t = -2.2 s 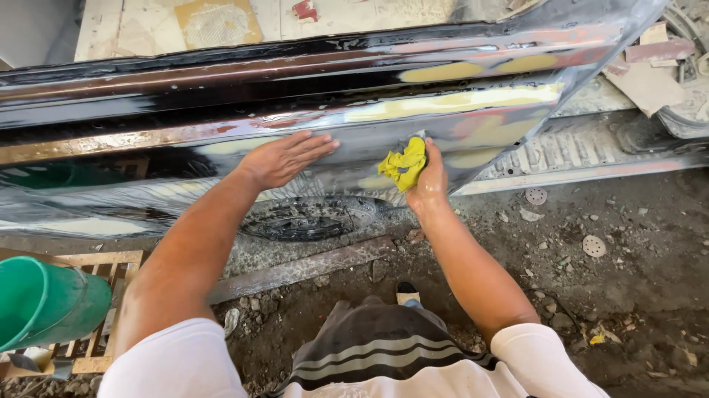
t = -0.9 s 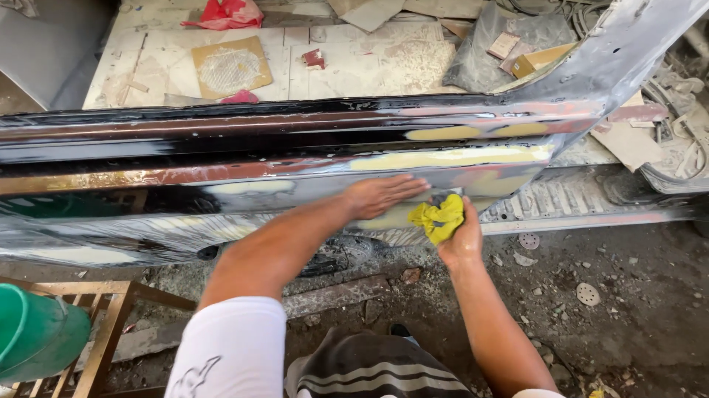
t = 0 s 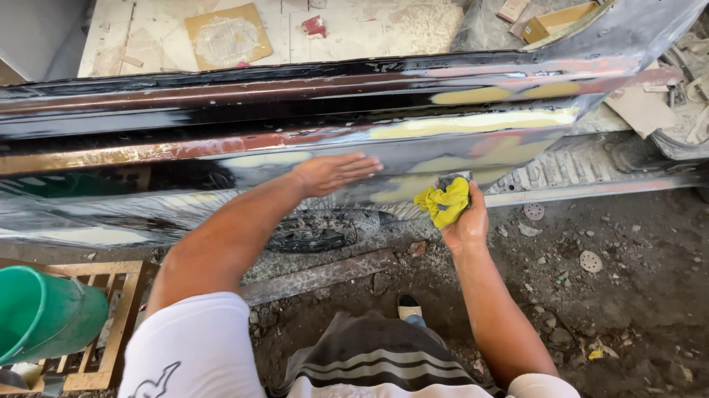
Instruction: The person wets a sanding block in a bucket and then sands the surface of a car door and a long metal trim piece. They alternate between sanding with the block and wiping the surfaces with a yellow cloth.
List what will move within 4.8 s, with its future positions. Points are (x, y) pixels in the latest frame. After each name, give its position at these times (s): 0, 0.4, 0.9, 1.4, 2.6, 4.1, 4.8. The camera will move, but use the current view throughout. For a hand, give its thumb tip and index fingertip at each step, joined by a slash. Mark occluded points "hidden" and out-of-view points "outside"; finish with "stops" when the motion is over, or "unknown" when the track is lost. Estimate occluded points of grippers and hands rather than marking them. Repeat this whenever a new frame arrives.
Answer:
yellow cloth: (444, 202) (420, 202) (323, 188) (252, 148) (258, 149) (498, 136) (371, 109)
dark sanding block: (459, 178) (433, 179) (340, 176) (400, 145) (480, 135) (518, 131) (522, 131)
left hand: (338, 166)/(374, 171) (245, 190)/(277, 178) (323, 190)/(313, 167) (261, 156)/(242, 140) (274, 155)/(248, 140) (474, 146)/(491, 125) (361, 120)/(368, 104)
right hand: (475, 183)/(453, 176) (446, 184)/(425, 178) (351, 174)/(350, 170) (391, 164)/(395, 146) (479, 151)/(479, 138) (505, 148)/(512, 134) (510, 146)/(523, 132)

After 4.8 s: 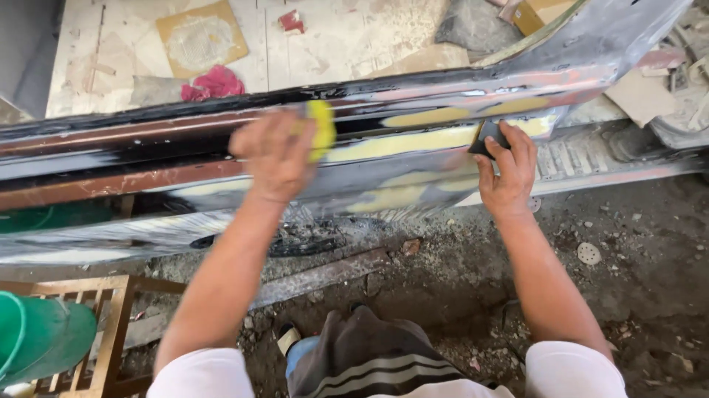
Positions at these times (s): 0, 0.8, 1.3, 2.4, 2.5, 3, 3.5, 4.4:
yellow cloth: (319, 127) (301, 116) (280, 117) (340, 70) (342, 68) (337, 68) (331, 75) (319, 72)
dark sanding block: (489, 139) (530, 118) (413, 111) (390, 111) (404, 114) (429, 109) (447, 101) (445, 100)
left hand: (311, 139)/(313, 123) (311, 126)/(297, 103) (292, 127)/(274, 104) (347, 83)/(331, 54) (352, 78)/(334, 56) (347, 81)/(328, 58) (345, 91)/(321, 58) (335, 84)/(312, 68)
right hand: (478, 154)/(489, 141) (516, 134)/(538, 115) (421, 130)/(413, 108) (391, 137)/(388, 110) (418, 130)/(407, 112) (441, 130)/(434, 104) (438, 122)/(435, 99) (453, 124)/(451, 94)

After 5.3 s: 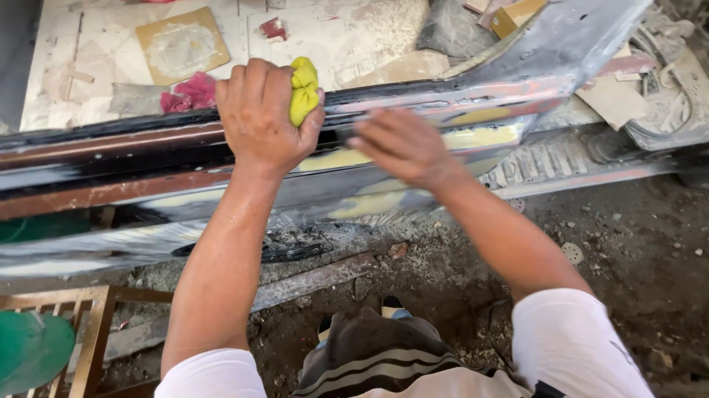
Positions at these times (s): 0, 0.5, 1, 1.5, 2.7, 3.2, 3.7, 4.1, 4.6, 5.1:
yellow cloth: (304, 90) (298, 90) (294, 90) (294, 92) (295, 93) (293, 94) (293, 95) (283, 89) (273, 91) (274, 93)
dark sanding block: (357, 135) (328, 132) (331, 127) (365, 130) (450, 115) (432, 124) (518, 114) (444, 119) (400, 124) (392, 127)
left hand: (313, 98)/(289, 85) (311, 97)/(286, 85) (310, 95)/(284, 84) (309, 97)/(282, 86) (311, 97)/(284, 87) (308, 98)/(282, 83) (314, 96)/(285, 84) (300, 94)/(274, 84) (285, 94)/(264, 92) (292, 97)/(267, 88)
right hand: (373, 149)/(355, 141) (350, 151)/(326, 143) (353, 144)/(339, 131) (375, 142)/(358, 138) (440, 141)/(449, 122) (435, 137)/(429, 133) (505, 124)/(504, 118) (448, 131)/(444, 122) (412, 138)/(411, 132) (391, 142)/(393, 136)

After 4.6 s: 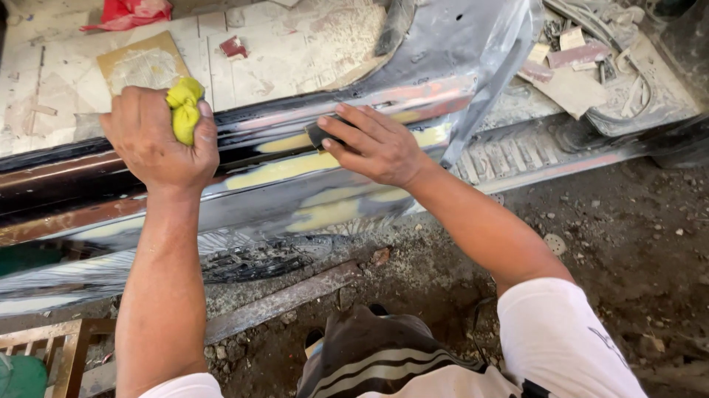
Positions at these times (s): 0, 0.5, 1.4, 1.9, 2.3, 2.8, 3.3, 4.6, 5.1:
yellow cloth: (185, 108) (184, 110) (184, 111) (348, 133) (385, 122) (262, 171) (230, 191) (211, 198) (264, 178)
dark sanding block: (325, 133) (317, 135) (386, 121) (441, 105) (453, 110) (377, 130) (437, 121) (410, 120) (275, 134)
left hand: (198, 111)/(176, 109) (203, 113)/(177, 106) (204, 115)/(177, 107) (369, 165)/(368, 126) (401, 155)/(418, 127) (291, 184)/(286, 165) (259, 203)/(229, 181) (239, 208)/(208, 189) (284, 190)/(260, 170)
right hand: (340, 145)/(334, 139) (320, 150)/(317, 145) (384, 134)/(382, 126) (431, 126)/(431, 119) (445, 128)/(450, 123) (383, 145)/(375, 135) (430, 126)/(431, 125) (409, 126)/(406, 124) (304, 153)/(284, 144)

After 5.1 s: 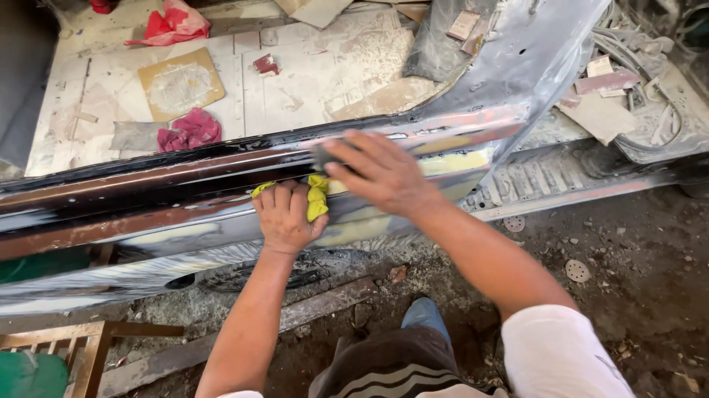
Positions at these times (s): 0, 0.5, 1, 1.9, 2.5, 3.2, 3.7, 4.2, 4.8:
yellow cloth: (308, 195) (307, 197) (308, 199) (395, 191) (393, 246) (426, 253) (437, 237) (450, 166) (451, 170)
dark sanding block: (326, 155) (329, 164) (490, 132) (414, 156) (407, 216) (402, 246) (408, 234) (429, 158) (445, 140)
left hand: (326, 206)/(305, 187) (328, 207)/(304, 187) (330, 208)/(304, 188) (401, 207)/(394, 179) (409, 240)/(399, 193) (397, 262)/(396, 239) (415, 249)/(404, 230) (423, 188)/(422, 157) (426, 173)/(440, 142)
right hand: (351, 172)/(335, 164) (341, 181)/(336, 175) (486, 141)/(487, 138) (411, 176)/(415, 166) (406, 234)/(409, 212) (408, 254)/(410, 239) (416, 236)/(414, 222) (429, 175)/(453, 160) (429, 175)/(448, 164)

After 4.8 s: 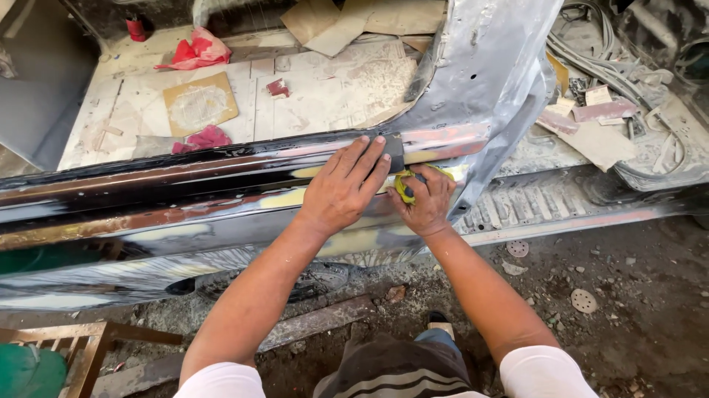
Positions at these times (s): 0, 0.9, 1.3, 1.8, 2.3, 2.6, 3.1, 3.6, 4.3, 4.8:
dark sanding block: (388, 154) (481, 137) (475, 139) (482, 145) (305, 168) (412, 154) (363, 161) (357, 169) (405, 158) (312, 196)
left hand: (372, 184)/(383, 156) (458, 172)/(473, 138) (453, 174)/(472, 140) (463, 169)/(479, 141) (296, 194)/(310, 166) (387, 184)/(400, 154) (355, 184)/(365, 167) (344, 191)/(352, 181) (388, 183)/(400, 169) (299, 217)/(314, 199)
right hand: (390, 189)/(405, 179) (393, 190)/(407, 162) (393, 193)/(410, 165) (390, 197)/(412, 170) (390, 186)/(403, 179) (388, 191)/(403, 180) (391, 188)/(403, 181) (390, 188)/(402, 181) (391, 193)/(404, 177) (396, 188)/(413, 173)

